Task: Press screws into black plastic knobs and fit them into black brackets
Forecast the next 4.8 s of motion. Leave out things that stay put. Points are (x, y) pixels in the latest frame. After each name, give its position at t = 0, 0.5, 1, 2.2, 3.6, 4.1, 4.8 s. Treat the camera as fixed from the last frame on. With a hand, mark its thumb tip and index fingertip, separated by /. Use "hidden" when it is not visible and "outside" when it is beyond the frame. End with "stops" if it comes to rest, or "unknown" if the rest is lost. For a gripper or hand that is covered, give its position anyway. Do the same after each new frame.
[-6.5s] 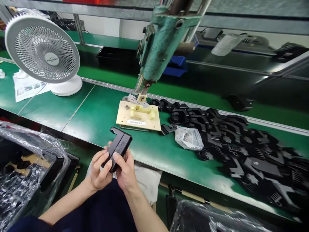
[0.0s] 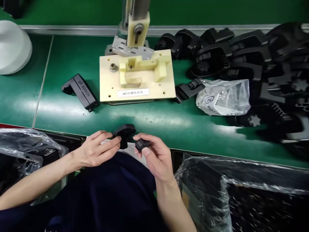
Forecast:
curved black plastic bracket: (124, 133) (120, 132) (117, 129) (144, 64) (136, 74) stops
black plastic knob: (142, 144) (124, 143) (117, 136) (157, 69) (150, 78) stops
left hand: (113, 146)/(117, 147) (109, 146)/(114, 149) (109, 144)/(110, 148) (110, 126)/(117, 121) (111, 131)/(115, 127) (112, 132)/(115, 128) (113, 132)/(116, 129)
right hand: (142, 147)/(140, 136) (126, 147)/(120, 142) (118, 136)/(120, 123) (151, 75)/(152, 53) (233, 97)/(230, 98) (261, 97)/(258, 93) (247, 104)/(260, 98)

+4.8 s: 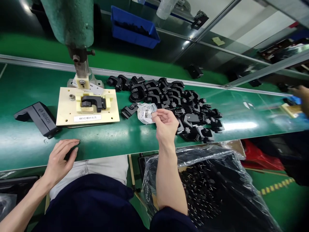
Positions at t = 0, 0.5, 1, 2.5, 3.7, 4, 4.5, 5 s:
small metal clip: hidden (89, 151) (85, 152) (90, 97) (84, 85) (83, 87) (84, 86) (82, 92)
left hand: (78, 147)/(81, 145) (87, 151)/(85, 142) (83, 148)/(81, 140) (69, 101)/(69, 90) (89, 82)/(78, 60) (88, 83)/(78, 61) (84, 84)/(78, 71) (80, 94)/(86, 83)
right hand: (150, 115)/(154, 112) (89, 149)/(94, 137) (86, 150)/(87, 136) (91, 99)/(88, 102) (88, 84)/(84, 87) (88, 83)/(84, 87) (87, 85)/(84, 89) (92, 89)/(86, 87)

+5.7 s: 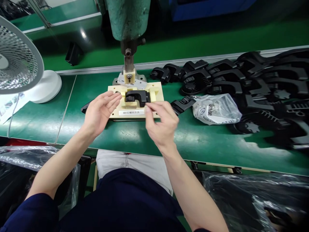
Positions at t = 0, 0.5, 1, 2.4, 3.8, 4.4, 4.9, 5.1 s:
small metal clip: hidden hidden hidden (219, 112) (139, 151) (137, 157) stops
left hand: (109, 96)/(114, 93) (124, 136)/(130, 134) (127, 138)/(133, 136) (129, 138)/(136, 137) (138, 150)/(136, 150) (139, 154)/(136, 150) stops
right hand: (148, 108)/(142, 106) (153, 129)/(149, 129) (209, 111)/(210, 110) (222, 108)/(221, 108) (141, 152)/(136, 152) (142, 160)/(137, 155) (176, 165)/(178, 157) (183, 165)/(180, 163)

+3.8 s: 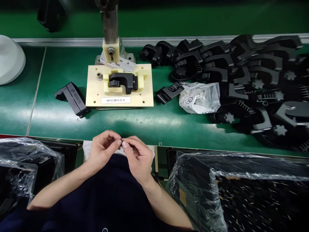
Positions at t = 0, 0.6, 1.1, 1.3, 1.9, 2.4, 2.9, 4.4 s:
small metal clip: (160, 143) (160, 143) (159, 148) (161, 149) (153, 133) (113, 142) (115, 147) hidden
small metal clip: (122, 140) (119, 146) (120, 146) (119, 146) (116, 140) (110, 140) (114, 144) (109, 65)
left hand: (121, 140)/(119, 140) (122, 144)/(119, 139) (121, 143)/(119, 139) (121, 144)/(119, 139) (116, 139)/(113, 133) (112, 138)/(107, 131) (115, 140)/(113, 136) (112, 60)/(103, 31)
right hand: (123, 141)/(119, 142) (125, 148)/(119, 145) (157, 148)/(160, 142) (164, 149)/(161, 148) (154, 129)/(152, 130) (114, 144)/(113, 147) (116, 145)/(116, 150) (113, 64)/(108, 68)

